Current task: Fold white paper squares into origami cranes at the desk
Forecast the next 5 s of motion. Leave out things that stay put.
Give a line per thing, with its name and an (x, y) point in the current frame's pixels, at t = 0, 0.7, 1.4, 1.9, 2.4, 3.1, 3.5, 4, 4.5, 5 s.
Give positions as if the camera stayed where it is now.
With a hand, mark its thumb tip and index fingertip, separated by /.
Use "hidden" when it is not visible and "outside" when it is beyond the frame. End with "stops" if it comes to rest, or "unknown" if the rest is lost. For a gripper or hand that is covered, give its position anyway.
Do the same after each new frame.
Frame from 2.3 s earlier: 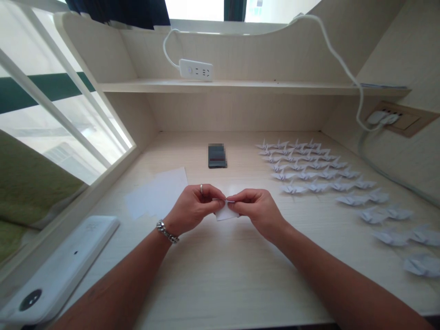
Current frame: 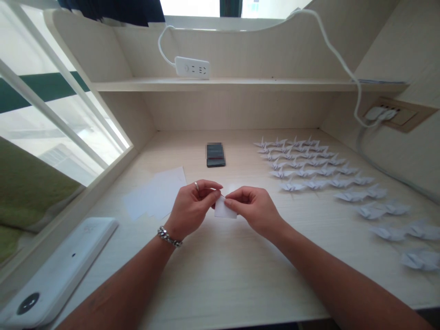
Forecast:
left hand: (224, 193)/(222, 190) (228, 198)/(224, 193) (227, 197)/(220, 191) (227, 200)/(219, 193) (227, 199)/(217, 193) (223, 193)/(213, 188) (230, 200)/(222, 191) (221, 188)/(220, 184) (227, 192)/(224, 195) (230, 199)/(227, 205)
right hand: (225, 202)/(224, 201) (225, 202)/(225, 200) (222, 202)/(224, 207) (224, 205)/(226, 210) (225, 204)/(227, 212) (227, 204)/(227, 210) (228, 203)/(231, 210) stops

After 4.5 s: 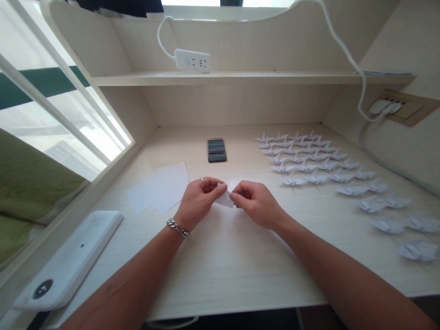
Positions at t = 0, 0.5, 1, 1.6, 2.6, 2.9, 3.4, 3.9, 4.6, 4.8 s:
small folded white paper: (224, 198) (227, 205) (219, 193) (230, 210) (225, 200) (223, 190) (227, 194) (227, 195) (227, 199) (225, 199)
left hand: (229, 186)/(226, 189) (232, 192)/(229, 199) (219, 180)/(215, 185) (227, 203)/(228, 210) (228, 189)/(224, 194) (232, 194)/(229, 190) stops
right hand: (232, 196)/(234, 202) (231, 197)/(233, 204) (233, 192)/(233, 196) (233, 201)/(234, 206) (232, 199)/(233, 204) (229, 196)/(231, 201) (232, 193)/(232, 194) stops

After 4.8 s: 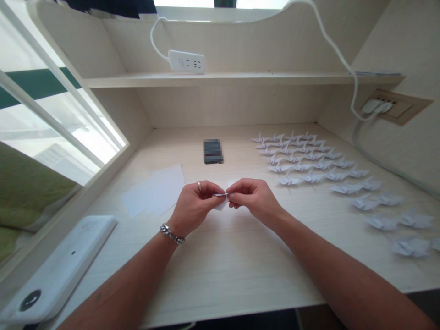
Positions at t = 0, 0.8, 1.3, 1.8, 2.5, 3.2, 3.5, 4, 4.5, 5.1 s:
left hand: (228, 197)/(225, 195) (226, 197)/(224, 197) (226, 198)/(223, 197) (228, 201)/(225, 201) (220, 188)/(223, 184) (229, 201)/(225, 186) (229, 203)/(225, 187) (227, 194)/(223, 189) (222, 190)/(215, 185) (223, 190)/(216, 185)

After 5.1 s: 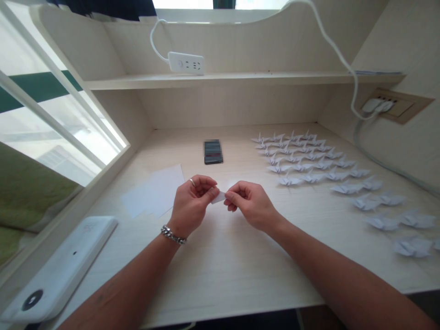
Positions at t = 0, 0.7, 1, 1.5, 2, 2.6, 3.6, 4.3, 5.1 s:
small folded white paper: (219, 197) (222, 206) (223, 203) (223, 207) (226, 207) (225, 209) (227, 192) (222, 188) (222, 194)
left hand: (222, 191)/(215, 185) (226, 200)/(224, 205) (223, 198)/(222, 202) (225, 203)/(226, 208) (217, 204)/(217, 212) (227, 204)/(225, 209) (226, 199)/(229, 191) (224, 189)/(223, 196) (225, 190)/(223, 194)
right hand: (224, 193)/(227, 199) (229, 201)/(228, 207) (233, 201)/(229, 205) (229, 200)/(228, 206) (237, 195)/(238, 200) (233, 203)/(230, 207) (230, 185)/(230, 193) (229, 188)/(224, 192) (226, 190)/(225, 194)

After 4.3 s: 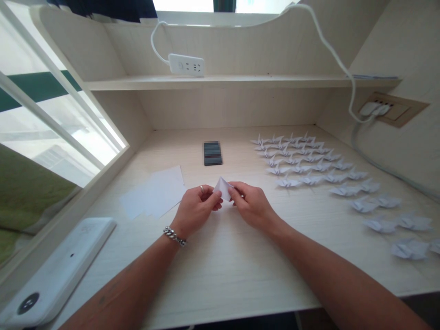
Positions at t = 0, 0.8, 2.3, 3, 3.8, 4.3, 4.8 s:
small folded white paper: (222, 190) (223, 196) (224, 198) stops

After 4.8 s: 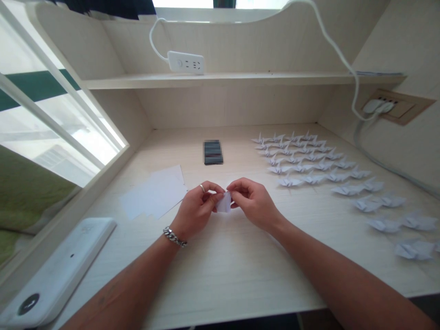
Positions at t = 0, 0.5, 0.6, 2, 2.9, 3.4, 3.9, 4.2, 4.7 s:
small folded white paper: (223, 202) (222, 200) (222, 198) (230, 190) (229, 193) (228, 198) (225, 195) (227, 194) (221, 197)
left hand: (223, 195)/(223, 196) (223, 194)/(219, 188) (223, 194)/(219, 189) (223, 195)/(227, 194) (221, 196)/(224, 188) (221, 195)/(228, 191) (218, 195)/(226, 188) (218, 194)/(226, 193) (214, 198)/(221, 188)
right hand: (231, 194)/(226, 192) (227, 197)/(224, 196) (227, 195)/(226, 194) (230, 193)/(231, 189) (230, 196)/(225, 185) (233, 197)/(226, 191) (233, 196)/(228, 190) (234, 198)/(226, 188) (225, 201)/(221, 192)

